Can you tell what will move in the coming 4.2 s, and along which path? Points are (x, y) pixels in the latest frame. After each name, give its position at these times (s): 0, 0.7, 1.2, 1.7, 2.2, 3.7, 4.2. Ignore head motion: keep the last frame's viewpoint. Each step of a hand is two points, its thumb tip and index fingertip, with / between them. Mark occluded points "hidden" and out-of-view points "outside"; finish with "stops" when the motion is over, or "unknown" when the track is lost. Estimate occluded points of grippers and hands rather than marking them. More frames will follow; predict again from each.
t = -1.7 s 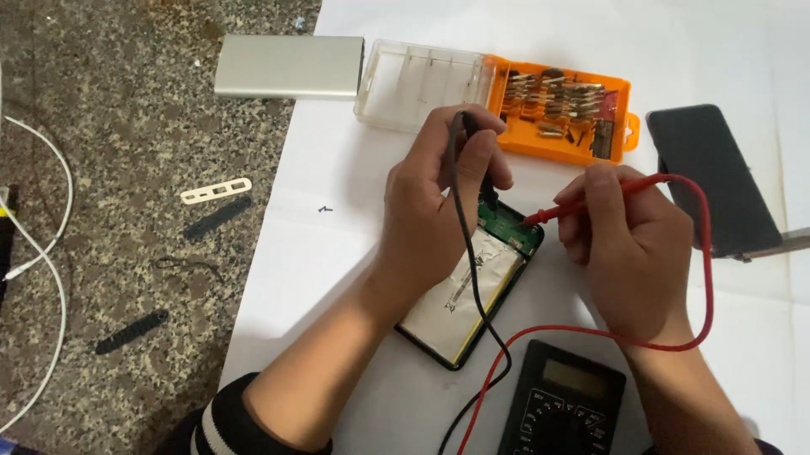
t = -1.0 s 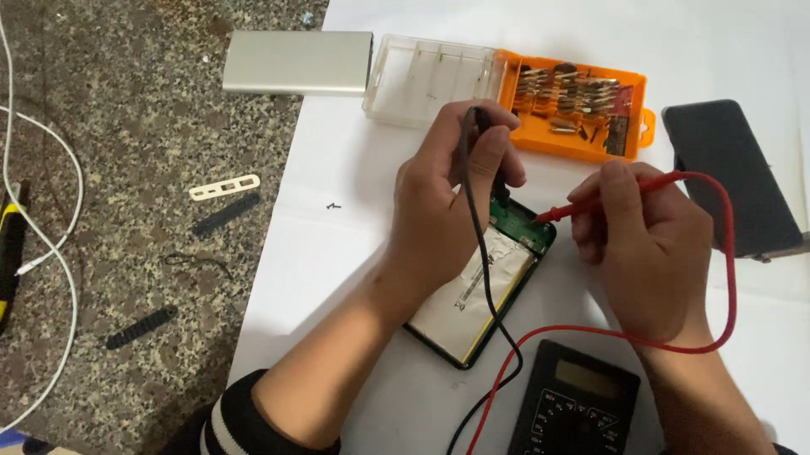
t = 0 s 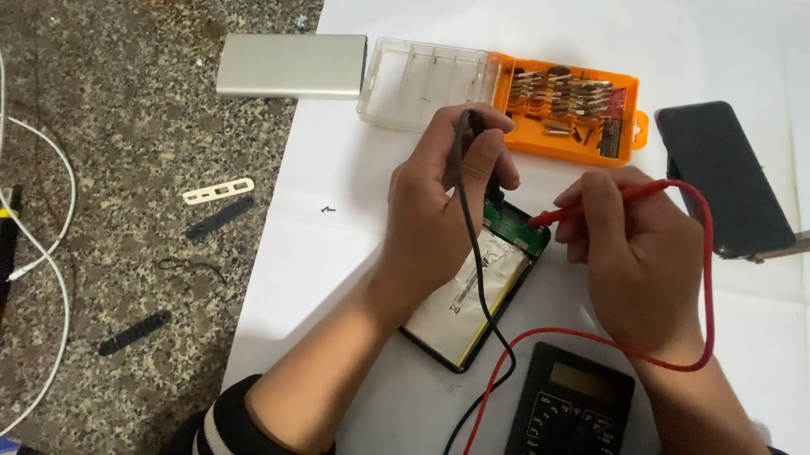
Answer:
red multimeter probe: (582, 209) (580, 209) (584, 202) (579, 202) (588, 193) (580, 193) (581, 193)
black multimeter probe: (486, 158) (495, 162) (500, 160) (504, 163) (515, 167) (505, 164) (504, 165)
left hand: (490, 135)/(505, 133) (505, 138)/(528, 112) (508, 141)/(534, 115) (514, 146)/(538, 120) (524, 147)/(541, 127) (512, 145)/(537, 135) (513, 147)/(541, 133)
right hand: (600, 170)/(558, 218) (586, 181)/(590, 136) (567, 192)/(617, 128) (560, 196)/(602, 198) (566, 194)/(599, 200) (568, 192)/(602, 201) (570, 186)/(600, 199)

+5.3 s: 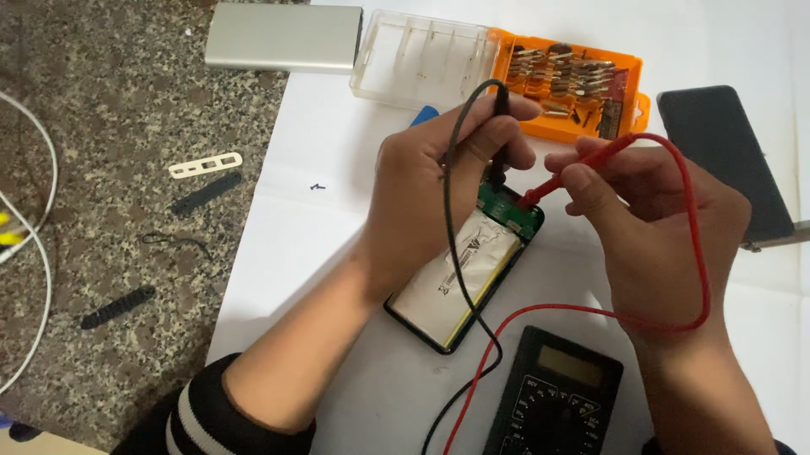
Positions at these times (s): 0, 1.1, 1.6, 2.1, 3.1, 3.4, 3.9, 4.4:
left hand: (507, 123)/(534, 117) (513, 129)/(539, 121) (521, 138)/(540, 120) (516, 129)/(540, 127) stops

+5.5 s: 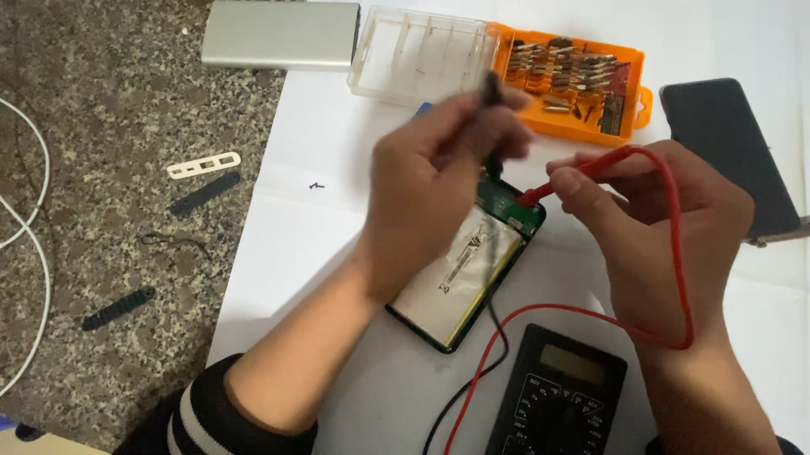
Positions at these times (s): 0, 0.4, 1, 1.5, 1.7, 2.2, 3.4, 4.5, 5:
red multimeter probe: (575, 174) (620, 160) (550, 194) (577, 194) (584, 192) (589, 187) (593, 170) (587, 167) (584, 171)
black multimeter probe: (492, 126) (471, 185) hidden hidden hidden hidden (448, 129) (451, 141) (460, 147)
black digital multimeter: (558, 406) (558, 406) (554, 412) (559, 428) (559, 428) (554, 422) (550, 402) stops
left hand: (496, 112)/(522, 99) (554, 187)/(548, 198) outside outside outside outside/(587, 438) (444, 30)/(435, 133) (460, 49)/(451, 135) (473, 58)/(458, 150)
right hand: (555, 178)/(591, 179) (592, 150)/(630, 168) (538, 182)/(562, 187) (595, 172)/(606, 195) (614, 171)/(618, 187) (617, 168)/(618, 179) (609, 149)/(602, 149) (581, 153)/(577, 153) (570, 159)/(573, 157)

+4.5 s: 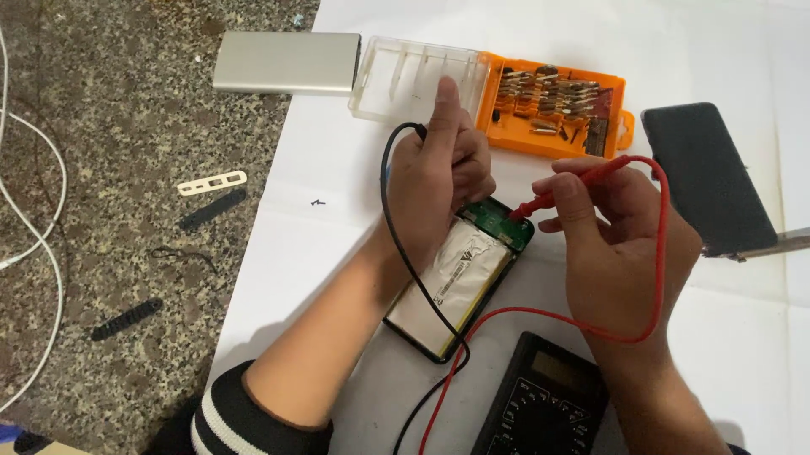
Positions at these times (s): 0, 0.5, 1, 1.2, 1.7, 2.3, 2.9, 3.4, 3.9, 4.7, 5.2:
black multimeter probe: (442, 164) (449, 170) (472, 157) (465, 151) stops
left hand: (448, 83)/(442, 158) (459, 92)/(448, 172) (482, 126)/(499, 166) (470, 115)/(489, 157) (469, 109)/(471, 158) (472, 114)/(479, 158) (472, 115)/(477, 162) stops
right hand: (563, 174)/(560, 174) (553, 179)/(556, 178) (555, 179)/(547, 183) (556, 182)/(548, 183) (554, 181)/(546, 183) stops

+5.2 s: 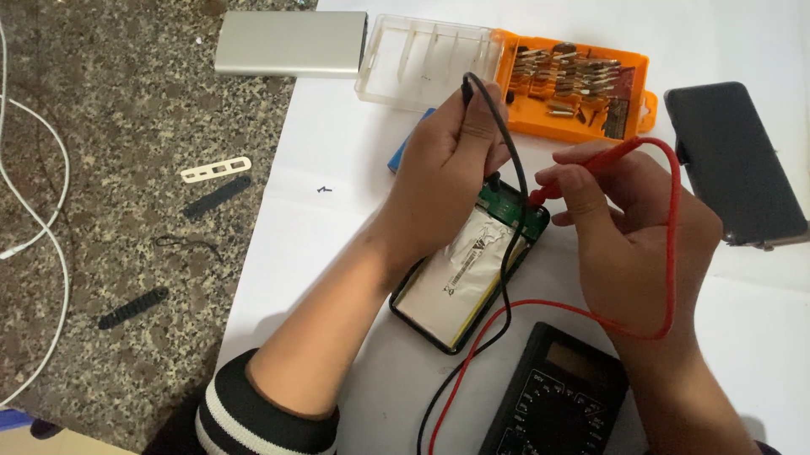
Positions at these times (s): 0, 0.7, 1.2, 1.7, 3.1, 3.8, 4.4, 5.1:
red multimeter probe: (582, 172) (582, 172) (582, 170) (582, 170) (570, 178) (591, 180) (637, 169) (621, 174)
black multimeter probe: (481, 133) (480, 134) (480, 133) (480, 133) (482, 134) (485, 137) (497, 178) (482, 298)
black digital multimeter: (556, 403) (556, 403) (556, 403) (556, 403) (556, 403) (556, 403) (556, 403) (568, 429)
left hand: (490, 88)/(494, 144) (489, 88)/(491, 150) (489, 89)/(495, 147) (489, 89)/(491, 145) (492, 88)/(490, 148) (495, 92)/(486, 146) (550, 169)/(547, 200) (552, 440)/(579, 434)
right hand: (569, 167)/(564, 158) (566, 167)/(563, 161) (564, 167)/(561, 161) (563, 169)/(561, 161) (551, 176)/(550, 162) (558, 168)/(591, 184) (671, 129)/(640, 175) (631, 150)/(635, 178)

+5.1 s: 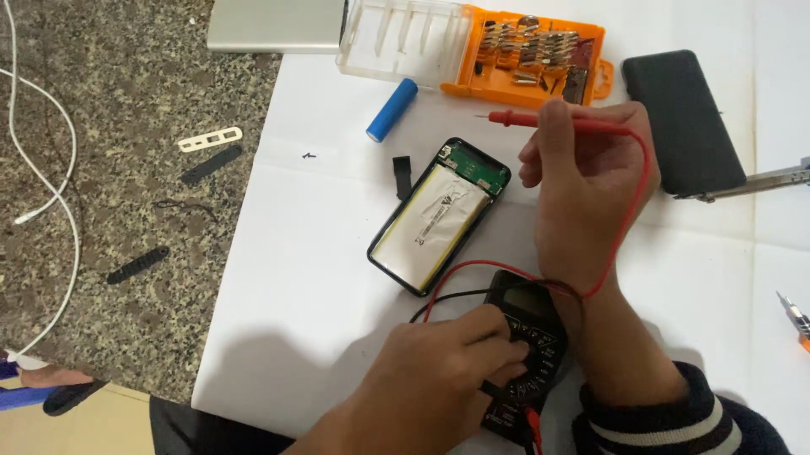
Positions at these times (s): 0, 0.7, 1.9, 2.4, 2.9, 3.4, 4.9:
red multimeter probe: (554, 123) (585, 131) (572, 137) (570, 138) (567, 141) (564, 142) (544, 146)
black multimeter probe: (427, 220) (424, 303) (411, 99) (407, 94) (408, 94) (412, 98) (424, 107)
black digital multimeter: (521, 358) (518, 341) stops
left hand: (503, 361)/(525, 354) (489, 299)/(461, 308) (431, 32)/(394, 105) (419, 27)/(395, 107) (422, 28)/(399, 110) (429, 34)/(407, 109) (450, 43)/(427, 118)
right hand: (559, 99)/(568, 126) (657, 85)/(577, 123) (679, 69)/(612, 161) (677, 72)/(610, 163) (675, 74)/(607, 166) (668, 75)/(606, 167) (626, 88)/(580, 176)

